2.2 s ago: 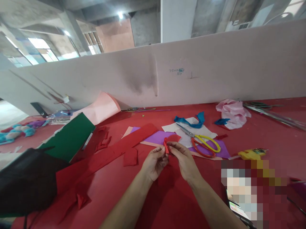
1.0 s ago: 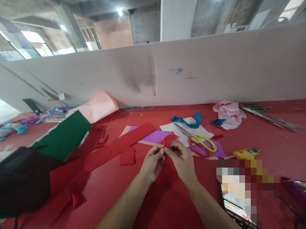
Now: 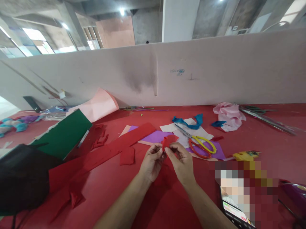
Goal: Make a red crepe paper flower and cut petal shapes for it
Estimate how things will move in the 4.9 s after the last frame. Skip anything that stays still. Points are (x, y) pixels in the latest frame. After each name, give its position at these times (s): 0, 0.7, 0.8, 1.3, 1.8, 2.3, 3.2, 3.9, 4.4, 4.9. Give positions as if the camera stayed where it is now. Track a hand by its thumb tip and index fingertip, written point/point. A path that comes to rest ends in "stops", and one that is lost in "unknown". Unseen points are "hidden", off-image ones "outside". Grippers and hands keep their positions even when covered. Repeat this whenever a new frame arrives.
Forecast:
rolled red crepe paper flower bud: (164, 143) (165, 145) (166, 146) (167, 147) (156, 140) (158, 140) (163, 143) stops
left hand: (165, 151)/(161, 147) (166, 152)/(163, 149) (166, 152)/(163, 149) (165, 151)/(163, 151) (157, 144)/(154, 144) (159, 145)/(156, 145) (165, 151)/(161, 146) (164, 149)/(163, 146) (164, 149)/(161, 147) (162, 147)/(160, 145)
right hand: (167, 149)/(167, 149) (168, 148)/(167, 148) (167, 147)/(167, 147) (167, 147)/(168, 147) (174, 144)/(173, 143) (172, 143)/(172, 143) (163, 148)/(165, 146) (166, 146)/(167, 145) (167, 145)/(175, 144) (164, 148)/(163, 146)

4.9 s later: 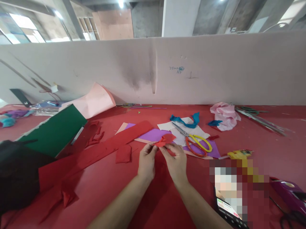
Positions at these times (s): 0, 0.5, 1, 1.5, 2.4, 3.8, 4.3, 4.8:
rolled red crepe paper flower bud: (162, 141) (163, 143) (160, 142) (159, 142) (154, 140) (156, 141) (160, 148) (156, 142)
red crepe paper petal: (161, 144) (166, 141) (161, 145) (159, 147) (158, 143) (158, 149) (160, 156) (161, 151)
left hand: (159, 146)/(157, 143) (160, 148)/(162, 146) (159, 144)/(159, 145) (159, 146)/(160, 144) (157, 144)/(156, 141) (153, 140)/(157, 142) (160, 148)/(160, 145) (159, 146)/(158, 145)

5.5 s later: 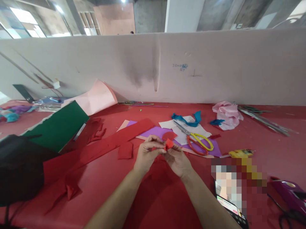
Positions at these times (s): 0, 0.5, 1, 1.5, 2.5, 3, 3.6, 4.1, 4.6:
rolled red crepe paper flower bud: (168, 145) (168, 149) (168, 147) (167, 145) (163, 144) (163, 140) (161, 140) (153, 135) (151, 134)
red crepe paper petal: (170, 144) (168, 148) (164, 147) (167, 146) (163, 145) (163, 141) (161, 145) (161, 151) (160, 150)
left hand: (167, 151)/(165, 148) (168, 153)/(166, 137) (165, 149)/(162, 149) (163, 149)/(165, 144) (165, 147)/(166, 145) (164, 146)/(161, 141) (163, 144)/(165, 141) (155, 137)/(156, 142) (151, 136)/(153, 139)
right hand: (167, 148)/(168, 145) (167, 152)/(166, 143) (164, 149)/(166, 144) (168, 143)/(166, 143) (163, 148)/(164, 144) (163, 145)/(164, 144) (163, 144)/(165, 143) (165, 142)/(167, 142) (163, 151)/(164, 146)

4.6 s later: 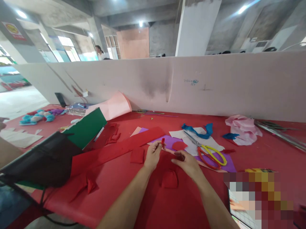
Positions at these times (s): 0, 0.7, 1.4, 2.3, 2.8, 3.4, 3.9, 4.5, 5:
rolled red crepe paper flower bud: (163, 141) (161, 139) (169, 143) (170, 143) (171, 144) (176, 147) (177, 149) stops
red crepe paper petal: (170, 158) (169, 157) (177, 151) (182, 151) (181, 150) (180, 149) (179, 149) stops
left hand: (163, 143)/(164, 147) (163, 143)/(160, 143) (171, 148)/(168, 149) (172, 149)/(168, 149) (173, 151)/(169, 150) (174, 154)/(173, 152) (173, 154)/(172, 153) (172, 155)/(173, 155) (173, 155)/(174, 156)
right hand: (173, 160)/(174, 155) (175, 157)/(177, 157) (176, 152)/(176, 150) (175, 151)/(176, 150) (175, 150)/(176, 149) (175, 149)/(174, 148) (179, 148)/(178, 149) (185, 146)/(182, 148) (182, 146)/(179, 147)

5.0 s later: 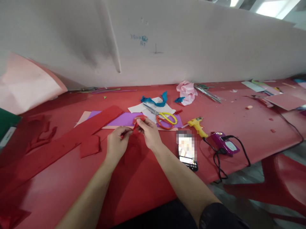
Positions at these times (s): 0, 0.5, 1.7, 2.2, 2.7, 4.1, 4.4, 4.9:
rolled red crepe paper flower bud: (136, 125) (136, 125) (135, 127) (132, 126) (138, 126) (125, 130) (123, 133) (126, 130)
red crepe paper petal: (136, 126) (137, 125) (136, 128) (133, 127) (138, 126) (125, 131) (123, 134) (127, 130)
left hand: (131, 131)/(133, 132) (126, 134)/(129, 133) (127, 134)/(131, 131) (127, 131)/(129, 129) (127, 133)/(131, 129) (123, 137)/(125, 140) (123, 140)/(125, 143) (123, 136)/(124, 136)
right hand: (137, 120)/(135, 121) (129, 128)/(132, 126) (138, 120)/(136, 123) (136, 122)/(133, 124) (140, 119)/(138, 120) (124, 136)/(125, 135) (123, 139)/(124, 137) (124, 135)/(125, 134)

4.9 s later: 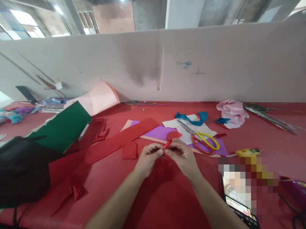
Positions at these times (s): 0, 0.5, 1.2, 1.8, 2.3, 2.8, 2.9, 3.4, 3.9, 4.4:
rolled red crepe paper flower bud: (167, 146) (169, 146) (168, 147) (169, 147) (169, 145) (176, 149) (177, 147) (169, 140) (167, 142) (169, 145)
red crepe paper petal: (167, 146) (170, 146) (168, 147) (169, 147) (170, 145) (176, 149) (177, 147) (169, 140) (167, 143) (169, 145)
left hand: (165, 150)/(164, 151) (165, 149)/(166, 153) (166, 150)/(168, 150) (165, 151)/(166, 153) (165, 151)/(166, 152) (168, 157)/(169, 159) (170, 157)/(171, 157) (170, 151)/(170, 149) (171, 154)/(172, 152) (172, 154)/(173, 155)
right hand: (165, 150)/(166, 150) (165, 149)/(166, 150) (164, 149)/(166, 150) (163, 150)/(164, 150) (165, 151)/(166, 150) (169, 154)/(170, 154) (171, 155)/(170, 154) (174, 155)/(170, 150) (173, 156)/(170, 154) (171, 157)/(172, 158)

